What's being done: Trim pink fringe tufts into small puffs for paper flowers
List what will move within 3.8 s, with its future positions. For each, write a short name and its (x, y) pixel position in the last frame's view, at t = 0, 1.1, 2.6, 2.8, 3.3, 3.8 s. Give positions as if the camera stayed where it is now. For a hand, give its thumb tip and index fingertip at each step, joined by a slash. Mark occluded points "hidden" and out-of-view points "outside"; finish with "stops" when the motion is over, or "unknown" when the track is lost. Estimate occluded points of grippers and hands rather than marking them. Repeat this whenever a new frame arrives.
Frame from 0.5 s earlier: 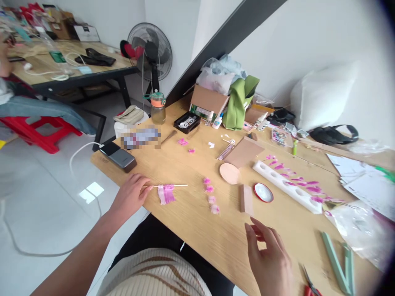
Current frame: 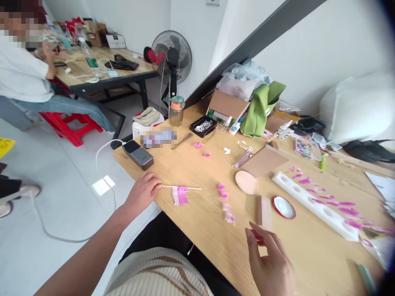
wooden stick with pink fringe: (180, 193) (174, 181) (172, 176) stops
left hand: (161, 184)/(162, 186) (154, 180)/(155, 184) (164, 191)/(164, 190) (163, 190)/(163, 186) stops
right hand: (248, 232)/(249, 226) (236, 223)/(235, 219) (214, 210)/(213, 205) (203, 204)/(200, 197) (189, 199)/(185, 192) (182, 197)/(172, 188)

